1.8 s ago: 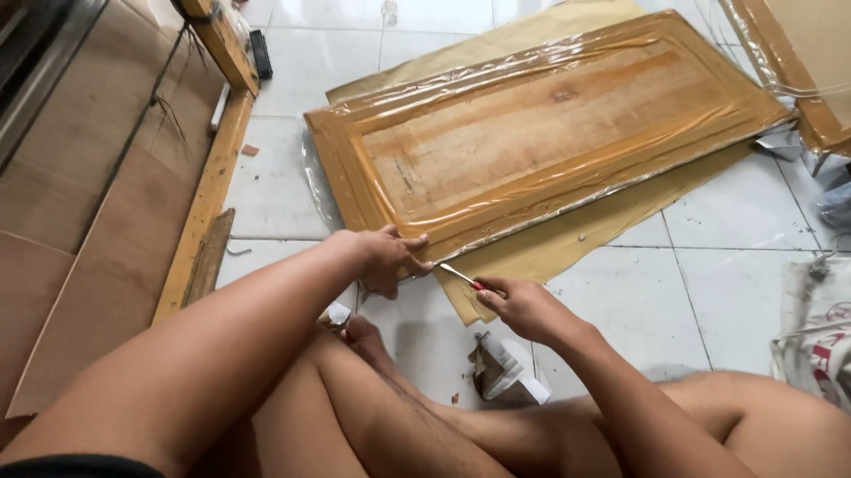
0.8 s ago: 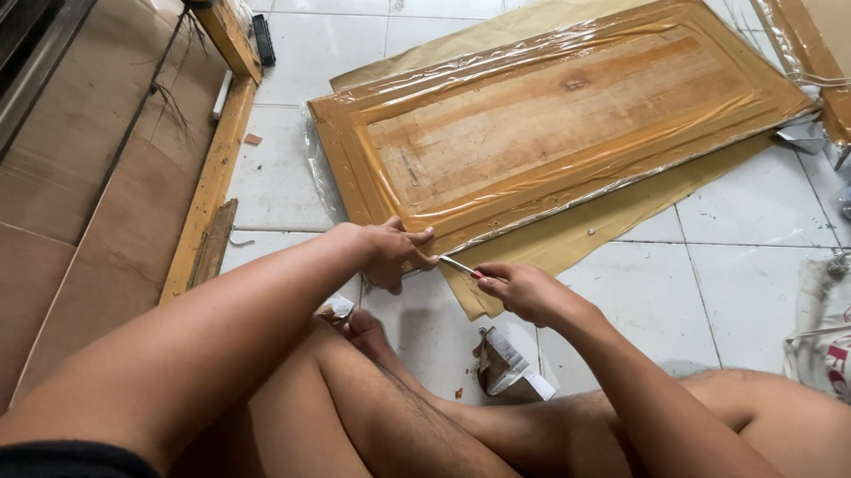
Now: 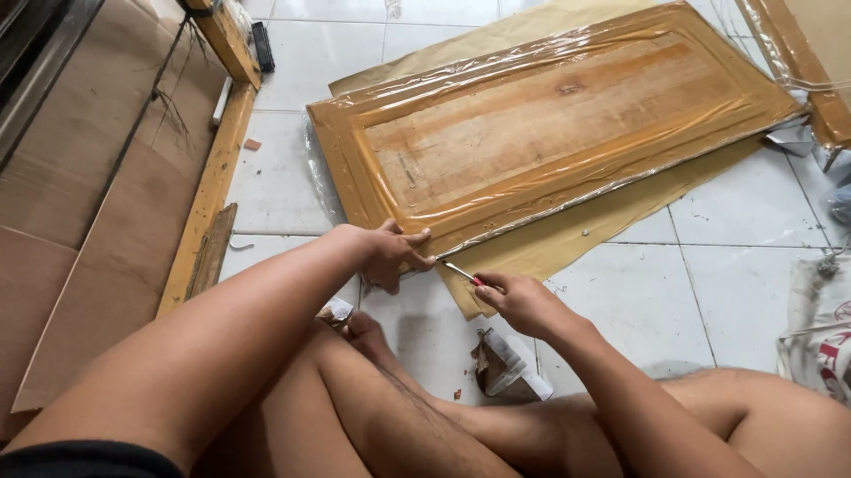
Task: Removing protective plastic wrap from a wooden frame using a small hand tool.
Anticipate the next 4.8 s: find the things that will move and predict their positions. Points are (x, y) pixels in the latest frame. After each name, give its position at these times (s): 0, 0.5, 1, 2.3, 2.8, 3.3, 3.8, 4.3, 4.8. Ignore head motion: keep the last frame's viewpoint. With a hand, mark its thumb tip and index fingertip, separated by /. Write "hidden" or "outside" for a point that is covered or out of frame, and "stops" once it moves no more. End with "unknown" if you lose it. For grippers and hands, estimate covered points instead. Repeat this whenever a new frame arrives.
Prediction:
red and clear handled screwdriver: (479, 283) (473, 277) (475, 260) (477, 279) (470, 272) (489, 260) (493, 301) stops
left hand: (389, 294)/(430, 265) (388, 297)/(432, 268) (385, 299)/(434, 271) (392, 300)/(435, 269) (393, 298)/(436, 264) (391, 294)/(431, 261) (388, 276)/(422, 255) stops
right hand: (476, 290)/(472, 280) (475, 285)/(473, 275) (471, 277)/(471, 260) (473, 286)/(472, 277) (462, 279)/(463, 275) (486, 265)/(484, 261) (457, 259)/(454, 248) (442, 250)/(447, 253) (449, 260)/(452, 256)

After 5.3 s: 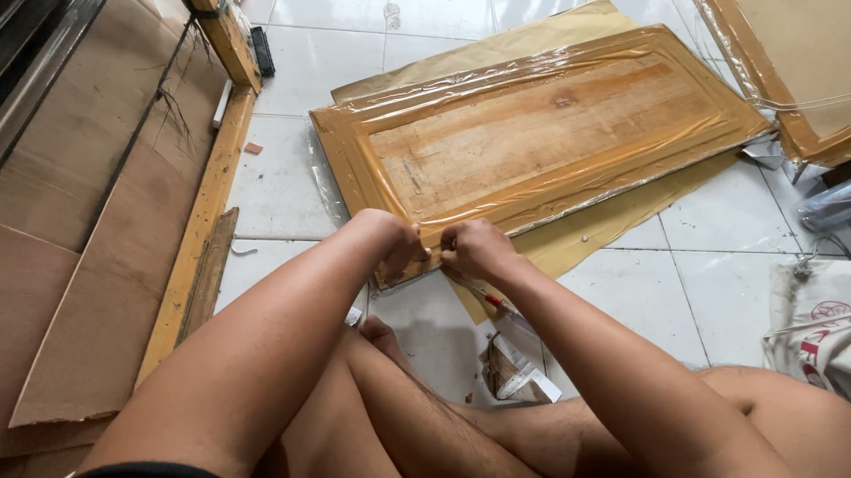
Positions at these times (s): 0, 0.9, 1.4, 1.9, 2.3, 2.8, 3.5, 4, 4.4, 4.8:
left hand: (383, 280)/(418, 260) (433, 273)/(430, 261) (425, 272)/(427, 264) stops
right hand: (442, 256)/(445, 255) (478, 249)/(478, 242) (466, 257)/(472, 257) (467, 252)/(472, 252) (473, 258)/(475, 251) (462, 247)/(471, 252) (468, 244)/(465, 243) (463, 252)/(465, 253) (471, 250)/(471, 251) (467, 254)/(470, 247)

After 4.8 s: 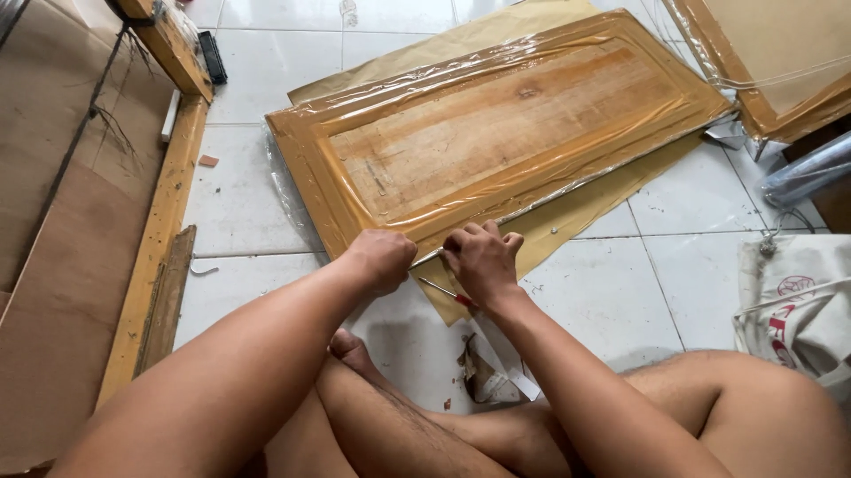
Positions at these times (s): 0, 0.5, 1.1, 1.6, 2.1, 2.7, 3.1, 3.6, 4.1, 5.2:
left hand: (402, 277)/(399, 267) (404, 277)/(400, 267) (388, 284)/(393, 279) (410, 273)/(433, 262) (413, 273)/(428, 265) (412, 274)/(434, 261) (415, 276)/(434, 264) (414, 277)/(435, 265) (410, 280)/(412, 255) (434, 264)/(464, 243)
right hand: (446, 254)/(448, 246) (433, 255)/(436, 252) (481, 244)/(478, 238) (454, 248)/(456, 243) (459, 241)/(462, 244) (469, 241)/(475, 240) (458, 245)/(460, 239) (454, 250)/(453, 240) (467, 253)/(471, 246) (481, 235)/(483, 235)

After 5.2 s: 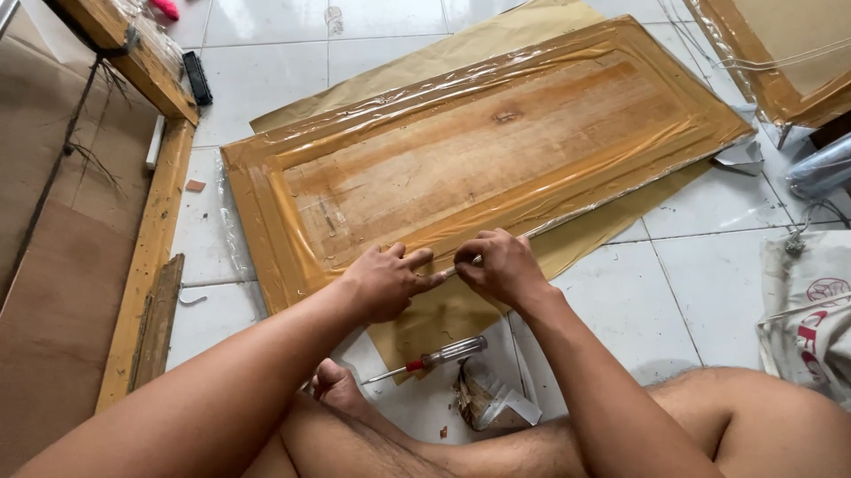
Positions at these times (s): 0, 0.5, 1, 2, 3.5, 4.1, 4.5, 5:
left hand: (406, 300)/(440, 275) (406, 301)/(438, 276) (409, 299)/(436, 274) (408, 303)/(436, 262) (434, 272)/(431, 268) (454, 270)/(460, 263) (472, 276)/(494, 248) (473, 277)/(492, 251)
right hand: (459, 266)/(461, 266) (461, 266)/(467, 265) (502, 245)/(508, 251) (484, 252)/(491, 251) (545, 237)/(543, 225) (574, 224)/(574, 221) (563, 220)/(566, 222) (549, 231)/(549, 234)

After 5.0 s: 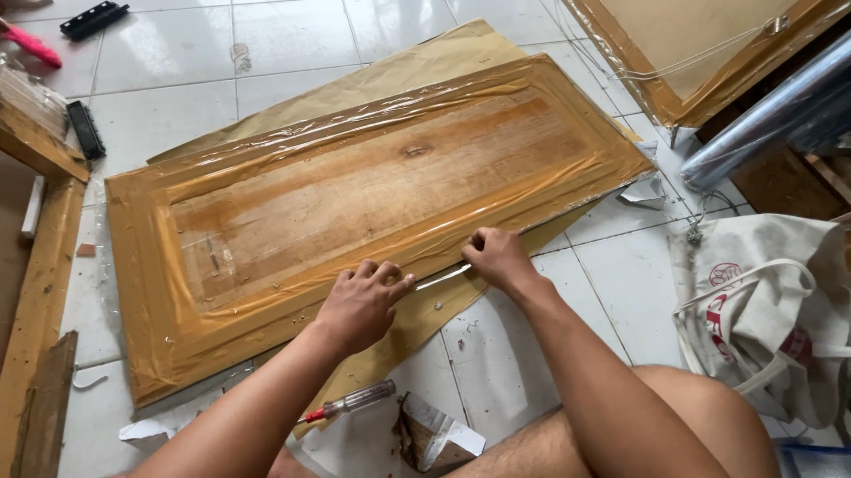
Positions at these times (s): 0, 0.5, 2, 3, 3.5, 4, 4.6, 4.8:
right hand: (466, 257)/(469, 259) (485, 250)/(469, 269) (460, 260)/(458, 254) stops

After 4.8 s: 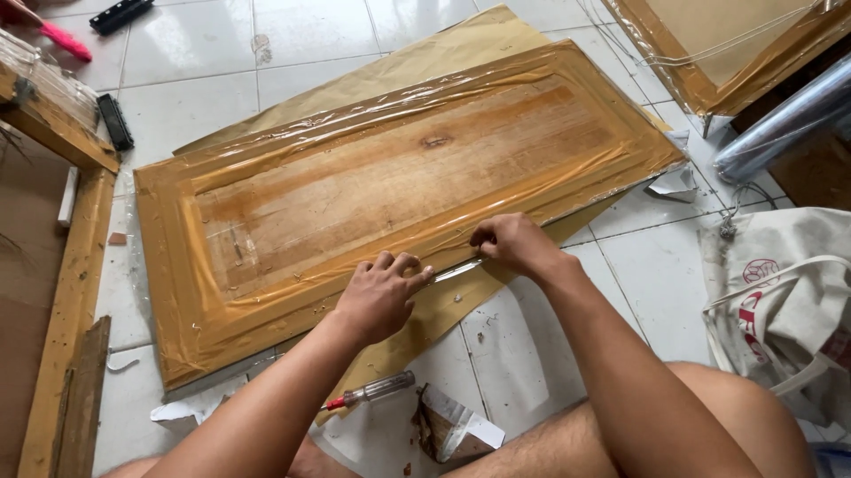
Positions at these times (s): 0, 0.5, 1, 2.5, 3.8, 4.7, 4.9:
plastic-wrapped wooden panel: (404, 186) (404, 189) (406, 187) (412, 189) (411, 210) (409, 211) (403, 206)
left hand: (408, 305)/(429, 275) (408, 305)/(429, 276) (408, 305)/(428, 276) (402, 298)/(404, 284) (437, 317)/(445, 282) (514, 327)/(518, 270) (519, 327)/(517, 269)
right hand: (481, 251)/(477, 251) (481, 258)/(482, 254) (475, 250)/(485, 252) (559, 287)/(546, 281) (571, 256)/(563, 247) (545, 261)/(546, 260) (544, 266)/(549, 263)

